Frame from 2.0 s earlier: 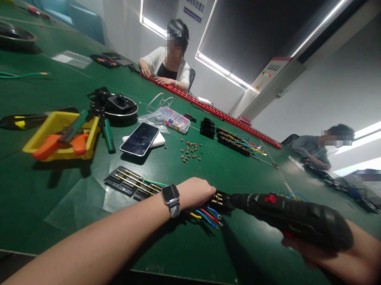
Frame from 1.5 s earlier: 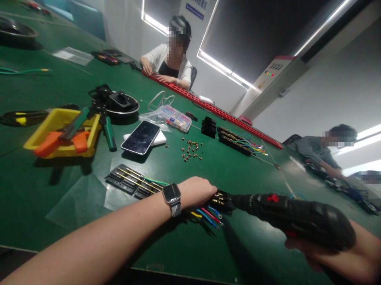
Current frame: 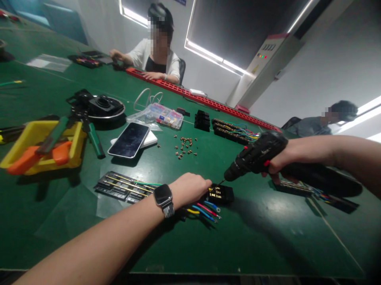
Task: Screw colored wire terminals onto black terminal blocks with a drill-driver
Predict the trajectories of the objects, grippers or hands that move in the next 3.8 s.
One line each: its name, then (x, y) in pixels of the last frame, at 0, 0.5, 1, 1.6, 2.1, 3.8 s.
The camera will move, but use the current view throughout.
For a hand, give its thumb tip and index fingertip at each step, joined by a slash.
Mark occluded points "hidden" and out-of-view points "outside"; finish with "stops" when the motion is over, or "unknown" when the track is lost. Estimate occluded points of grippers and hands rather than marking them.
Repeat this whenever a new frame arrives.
black cordless drill-driver: (274, 158) (282, 165) (291, 173) (285, 167) (283, 170) hidden
black busbar strip with colored wires: (143, 192) (143, 192) (147, 192) (144, 197) (140, 200) (140, 200)
left hand: (208, 189)/(204, 190) (208, 189)/(204, 190) (210, 198)/(216, 184) (215, 200)/(211, 190) (214, 199)/(210, 189) (213, 197)/(212, 189)

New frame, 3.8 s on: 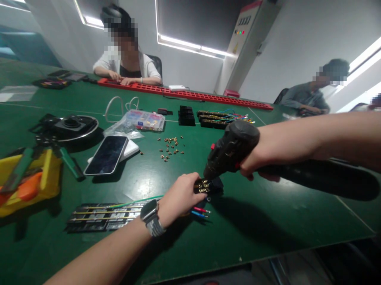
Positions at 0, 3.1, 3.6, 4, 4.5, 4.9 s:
black cordless drill-driver: hidden (263, 156) (277, 166) (283, 180) (283, 201) (280, 200)
left hand: (203, 193)/(202, 185) (203, 194)/(200, 187) (204, 194)/(199, 187) (205, 196)/(200, 186) (198, 188)/(197, 188) (191, 187)/(197, 184)

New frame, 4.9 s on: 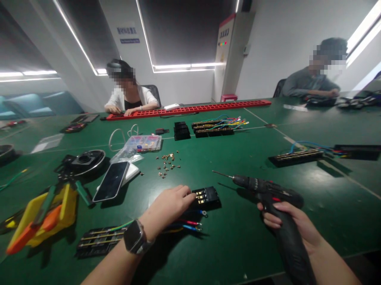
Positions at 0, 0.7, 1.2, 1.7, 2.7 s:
black cordless drill-driver: (275, 203) (248, 194) (245, 191) (247, 193) hidden
black busbar strip with colored wires: (119, 238) (115, 238) (111, 245) (104, 254) (128, 235)
left hand: (186, 201)/(193, 197) (163, 172)/(166, 165) (158, 171)/(162, 168) (153, 173)/(156, 173) (141, 172)/(147, 166)
right hand: (272, 203)/(261, 205) (256, 192)/(246, 173) (251, 194)/(241, 170) (207, 167)/(202, 159) (175, 157)/(175, 156)

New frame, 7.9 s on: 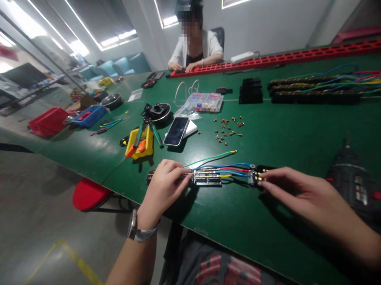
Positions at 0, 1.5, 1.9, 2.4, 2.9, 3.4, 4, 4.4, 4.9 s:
black terminal block with brass contacts: (263, 177) (280, 176) (279, 177) (281, 179) (286, 180) (284, 182) (281, 190) stops
black busbar strip with colored wires: (186, 177) (181, 177) (181, 177) (180, 176) (196, 176) (185, 174) (181, 177) (179, 180) (178, 183)
left hand: (190, 175)/(191, 173) (265, 165)/(274, 165) (264, 168)/(274, 155) (259, 171)/(265, 167) (265, 169)/(268, 169) (259, 172)/(258, 174) (255, 178)/(251, 181) (255, 184)/(252, 187) (260, 183)/(254, 186)
right hand: (264, 187)/(260, 179) (279, 169)/(276, 163) (271, 170)/(271, 169) (273, 170)/(274, 167) (275, 166)/(278, 164) (275, 173)/(272, 168) (274, 180)/(265, 178) (272, 181)/(266, 180) (270, 182)/(265, 178)

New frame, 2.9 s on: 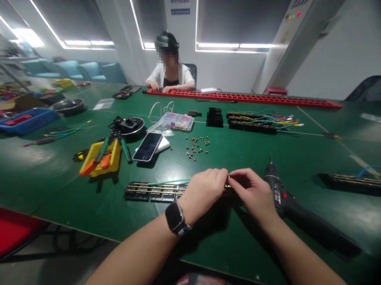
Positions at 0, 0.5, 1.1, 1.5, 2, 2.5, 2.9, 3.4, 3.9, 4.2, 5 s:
black terminal block with brass contacts: (233, 188) (232, 191) (232, 197) (231, 198) (231, 198) (233, 197) (234, 196) (235, 196) (235, 198) (233, 197) (232, 191)
black busbar strip with colored wires: (167, 192) (157, 192) (154, 195) (152, 197) (149, 202) (150, 202) (149, 203) (153, 202) (157, 201) (155, 202) (153, 204)
left hand: (221, 181)/(223, 181) (218, 184)/(218, 186) (216, 189)/(213, 192) (216, 194)/(214, 197) (219, 193)/(215, 196) (223, 191)/(221, 195) (221, 194)/(220, 193) (208, 188)/(210, 187) (216, 193)/(222, 185) (217, 193)/(217, 194) (216, 187)/(215, 193)
right hand: (228, 178)/(230, 177) (227, 184)/(226, 180) (228, 189)/(222, 189) (227, 190)/(223, 190) (226, 191)/(223, 189) (226, 193)/(227, 190) (226, 192)/(227, 190) (229, 186)/(233, 189) (230, 185)/(233, 191) (226, 188)/(227, 191) (236, 195)/(234, 176)

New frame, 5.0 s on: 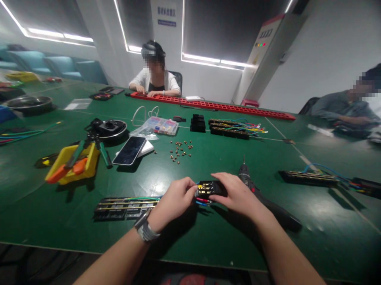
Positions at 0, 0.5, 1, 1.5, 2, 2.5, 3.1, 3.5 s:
black cordless drill-driver: (258, 196) (251, 197) (253, 196) (269, 188) (280, 180) (269, 178) (268, 181) (261, 183)
right hand: (215, 193)/(214, 176) (253, 204)/(246, 180) (255, 199)/(257, 187) (262, 195)/(265, 188) (282, 193)/(284, 199) (272, 190)/(277, 197) (269, 197)/(274, 205) (264, 197)/(269, 203)

